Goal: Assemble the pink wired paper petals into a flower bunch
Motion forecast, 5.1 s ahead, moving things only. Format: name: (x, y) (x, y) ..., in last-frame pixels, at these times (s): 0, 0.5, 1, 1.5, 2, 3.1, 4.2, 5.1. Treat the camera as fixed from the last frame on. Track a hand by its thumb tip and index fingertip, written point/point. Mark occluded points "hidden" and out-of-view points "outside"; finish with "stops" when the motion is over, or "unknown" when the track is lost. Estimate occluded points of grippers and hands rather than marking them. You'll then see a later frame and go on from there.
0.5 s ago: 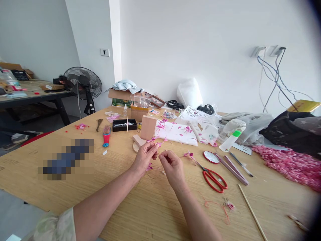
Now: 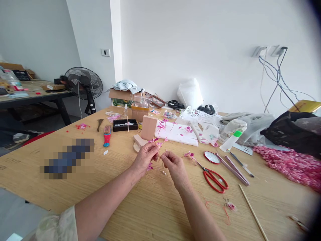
pink wired paper petal sprig: (159, 148) (158, 146) (158, 146) (160, 145) (157, 144) (165, 153) (154, 140) (165, 153)
left hand: (160, 146)/(157, 152) (159, 145)/(156, 152) (158, 145)/(155, 152) (163, 149)/(159, 155) (160, 147)/(156, 151) (166, 153)/(165, 159) (154, 141)/(158, 142) (165, 154)/(165, 159)
right hand: (161, 155)/(162, 160) (161, 156)/(163, 162) (167, 151)/(166, 155) (162, 154)/(163, 160) (167, 155)/(166, 159) (168, 154)/(167, 157) (151, 164)/(147, 164) (169, 153)/(165, 156)

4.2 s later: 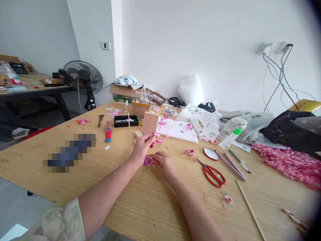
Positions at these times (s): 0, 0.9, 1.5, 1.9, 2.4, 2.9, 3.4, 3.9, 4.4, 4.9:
pink wired paper petal sprig: (156, 137) (166, 149) (168, 148) (169, 152) (168, 150) (160, 143) (158, 138) (167, 148) (166, 150) (156, 137)
left hand: (156, 137)/(159, 138) (166, 150)/(166, 155) (163, 147)/(166, 152) (167, 150)/(165, 154) (166, 151)/(165, 153) (162, 147)/(160, 150) (157, 140)/(158, 140) (166, 148)/(167, 150) (167, 151)/(166, 156) (158, 139)/(157, 144)
right hand: (152, 159)/(148, 159) (170, 149)/(167, 152) (180, 146)/(179, 149) (177, 147)/(174, 149) (176, 146)/(175, 149) (193, 145)/(189, 146) (155, 158)/(151, 158) (169, 150)/(167, 149) (169, 150)/(167, 152) (166, 152)/(165, 154)

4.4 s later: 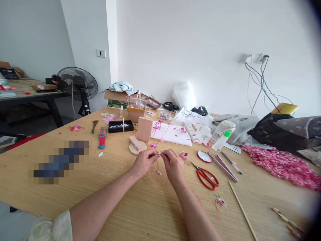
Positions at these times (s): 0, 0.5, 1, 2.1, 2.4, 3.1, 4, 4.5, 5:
pink wired paper petal sprig: (160, 154) (150, 141) (160, 151) (160, 153) (151, 147) (161, 150) (159, 153) stops
left hand: (161, 156)/(160, 160) (151, 144)/(151, 148) (158, 152)/(160, 153) (158, 157)/(157, 162) (151, 148)/(151, 152) (160, 153)/(159, 156) (160, 154)/(160, 156) (159, 156)/(158, 160) (158, 155)/(158, 158)
right hand: (163, 154)/(160, 156) (160, 156)/(159, 158) (164, 154)/(163, 148) (179, 149)/(177, 151) (186, 148)/(184, 151) (168, 151)/(169, 145) (162, 154)/(160, 157) (180, 150)/(177, 152) (166, 153)/(163, 156)

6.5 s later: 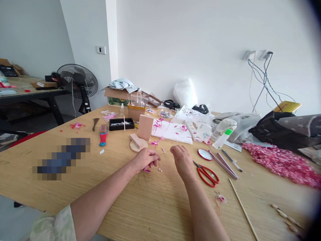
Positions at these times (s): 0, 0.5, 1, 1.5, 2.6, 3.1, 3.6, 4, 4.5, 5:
pink wired paper petal sprig: (160, 157) (163, 150) (161, 151) (161, 151) (162, 151) (160, 152) (161, 152) (159, 153) (162, 153) (162, 149)
left hand: (161, 158)/(161, 162) (162, 155)/(163, 152) (158, 154)/(157, 158) (158, 153)/(157, 153) (158, 152)/(158, 156) (159, 153)/(162, 154) (157, 153)/(160, 157) (157, 152)/(159, 155) (158, 153)/(161, 157) (155, 143)/(157, 150)
right hand: (172, 150)/(169, 154) (170, 149)/(168, 152) (165, 151)/(163, 155) (169, 149)/(167, 153) (166, 151)/(166, 153) (162, 153)/(161, 157) (166, 153)/(164, 158) (162, 154)/(160, 152) (166, 154)/(165, 156) (168, 152)/(167, 153)

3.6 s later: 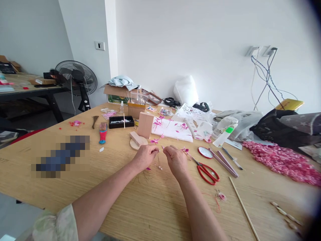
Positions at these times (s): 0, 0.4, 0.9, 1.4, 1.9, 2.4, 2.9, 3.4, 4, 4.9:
pink wired paper petal sprig: (161, 150) (160, 151) (162, 151) (163, 147) (160, 146) (158, 146) (163, 150) (162, 149) (166, 148) (170, 149)
left hand: (158, 151)/(160, 155) (158, 150)/(160, 153) (159, 151)/(161, 155) (155, 141)/(158, 148) (159, 145)/(158, 142) (156, 142)/(157, 148) (149, 138)/(147, 146) (148, 135)/(147, 144) (128, 121)/(127, 132) (82, 115)/(80, 115)
right hand: (167, 151)/(164, 156) (163, 152)/(160, 150) (167, 152)/(165, 154) (169, 150)/(167, 151) (166, 150)/(165, 152) (161, 152)/(162, 156) (165, 153)/(165, 157) (164, 153)/(164, 158) (172, 148)/(171, 153) (171, 150)/(170, 152)

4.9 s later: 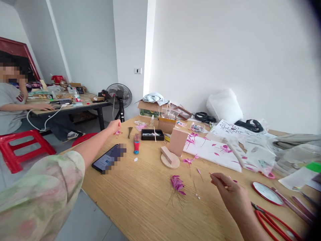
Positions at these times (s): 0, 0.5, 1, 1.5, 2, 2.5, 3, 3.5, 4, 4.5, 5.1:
pink wired paper petal sprig: (210, 175) (207, 176) (198, 172) (197, 173) (197, 174) (193, 175) (193, 176) (194, 175) (198, 175) (203, 173) (204, 174)
left hand: (124, 126)/(122, 126) (118, 125)/(118, 123) (198, 177)/(202, 178) (192, 173)/(192, 177) (192, 174)/(197, 172) (192, 177)/(193, 179) (192, 177)/(193, 181) (192, 176)/(194, 179) (193, 180)/(192, 183) (191, 174)/(193, 171) (194, 178)/(192, 181)
right hand: (212, 177)/(210, 179) (209, 178)/(207, 178) (197, 179)/(195, 168) (202, 177)/(200, 179) (201, 177)/(197, 181) (197, 178)/(193, 178) (197, 177)/(194, 181) (198, 178)/(194, 180) (202, 176)/(200, 179) (206, 177)/(205, 179) (212, 175)/(206, 177)

